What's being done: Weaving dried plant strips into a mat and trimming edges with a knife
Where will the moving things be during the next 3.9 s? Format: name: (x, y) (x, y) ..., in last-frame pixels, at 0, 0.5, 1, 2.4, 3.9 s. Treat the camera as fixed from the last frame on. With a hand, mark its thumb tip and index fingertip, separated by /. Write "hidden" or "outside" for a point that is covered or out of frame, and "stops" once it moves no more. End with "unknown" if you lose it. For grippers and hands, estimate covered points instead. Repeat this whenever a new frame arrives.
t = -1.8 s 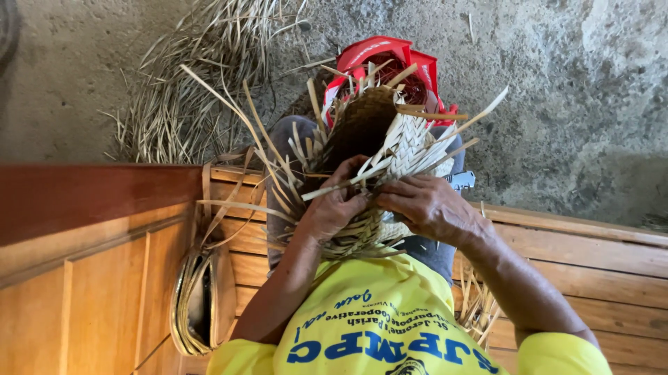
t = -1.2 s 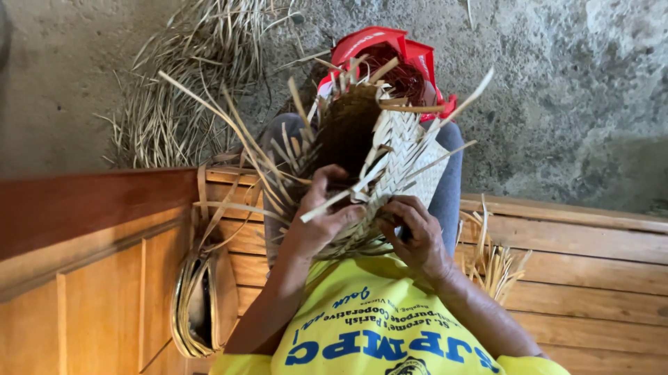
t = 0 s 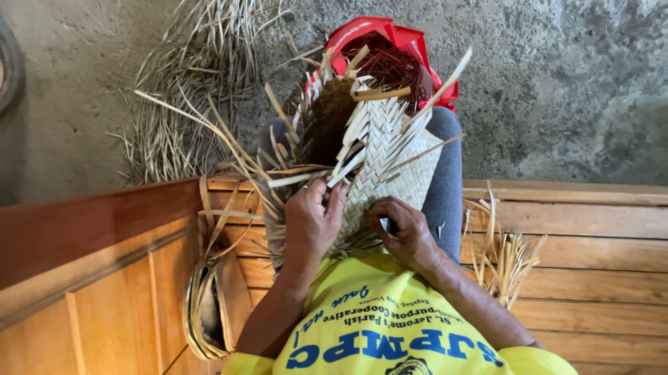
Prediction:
small knife: (388, 225) (387, 224) (399, 219) (424, 222) (377, 228)
left hand: (344, 187)/(335, 197) (349, 193)/(337, 200) (344, 184)/(348, 195) (346, 199)/(343, 201) (346, 202)/(337, 221)
right hand: (368, 217)/(369, 215) (369, 216)/(369, 214) (366, 212)/(360, 197) (377, 233)/(372, 228) (359, 231)/(360, 223)

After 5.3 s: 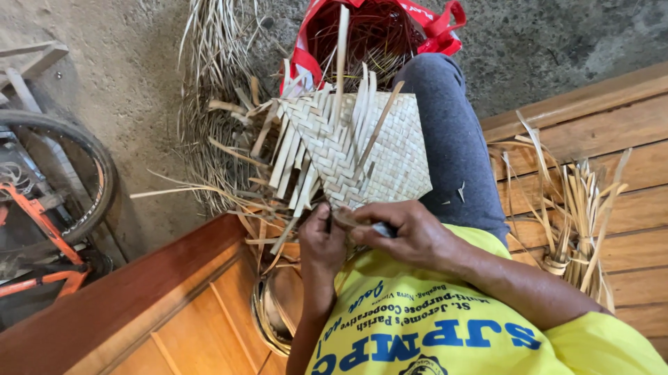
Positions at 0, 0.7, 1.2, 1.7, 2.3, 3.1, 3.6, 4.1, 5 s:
small knife: (382, 228) (399, 218) (394, 214) (401, 209) (395, 204) (393, 204) (392, 204) (392, 201) (394, 199)
left hand: (340, 211)/(340, 226) (324, 204)/(333, 225) (338, 198)/(342, 220) (338, 191)/(337, 215) (339, 194)/(337, 219) (339, 215)/(326, 202) (343, 220)/(354, 202) (342, 205)/(339, 207) (338, 200)/(333, 200)
right hand: (356, 240)/(346, 222) (377, 221)/(370, 206) (374, 217)/(367, 202) (377, 211)/(371, 192) (370, 211)/(366, 197) (368, 211)/(371, 198) (372, 209)/(372, 197) stops

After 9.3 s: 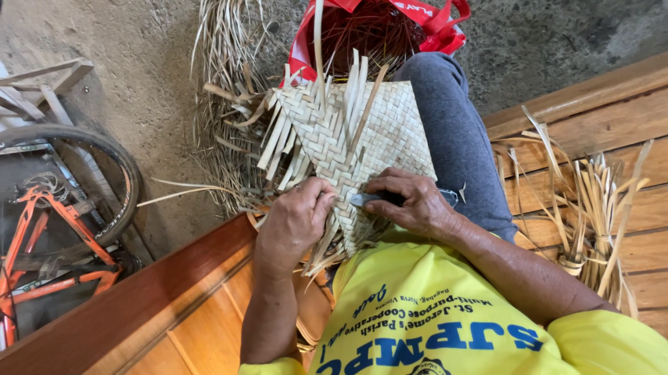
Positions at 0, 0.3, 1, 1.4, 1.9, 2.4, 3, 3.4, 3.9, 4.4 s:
small knife: (388, 198) (388, 199) (401, 207) (400, 208) (396, 206) (395, 208) (388, 203) stops

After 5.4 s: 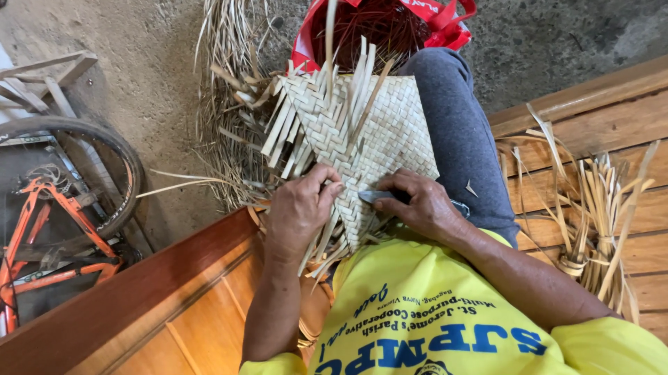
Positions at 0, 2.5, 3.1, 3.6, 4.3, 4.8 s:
woven straw mat piece: (354, 147) (366, 179) (372, 193) (373, 201) (372, 199) (365, 199)
small knife: (397, 198) (411, 240) (424, 260) (435, 243) (420, 268) (413, 241)
left hand: (340, 188)/(337, 185) outside (371, 236)/(366, 214) (379, 244)/(386, 232) (372, 223)/(381, 238) (333, 268)/(348, 261)
right hand: (374, 202)/(377, 190) (411, 244)/(380, 227) (426, 263)/(397, 244) (413, 251)/(412, 249) (398, 266)/(402, 260) (402, 249)/(401, 240)

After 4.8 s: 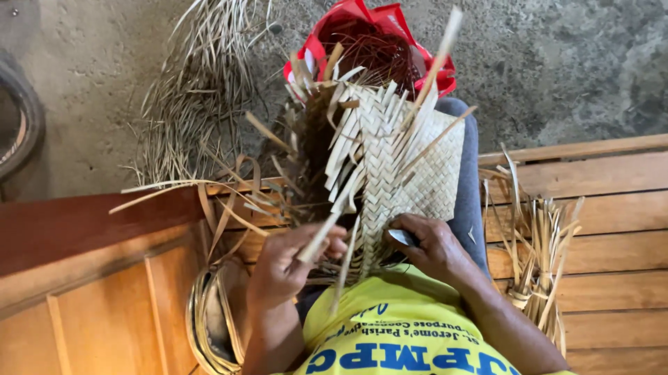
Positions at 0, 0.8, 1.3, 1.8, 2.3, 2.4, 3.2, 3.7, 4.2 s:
small knife: (403, 237) (402, 234) (406, 233) (427, 228) (391, 219) (386, 224) (427, 231) (418, 237) (415, 249)
left hand: (330, 240)/(346, 235) (358, 224)/(366, 220) (362, 229)/(375, 221) (365, 221)/(369, 224) (369, 232)/(371, 229) (364, 232)/(365, 228) (369, 229)/(370, 230) (375, 235)/(367, 234) (375, 235)/(373, 234)
right hand: (390, 245)/(390, 236) (389, 240)/(390, 238) (390, 238)/(390, 238) (430, 240)/(421, 222) (376, 251)/(388, 216) (379, 247)/(383, 216) (424, 238)/(419, 243) (426, 243)/(423, 249) (424, 256)/(421, 262)

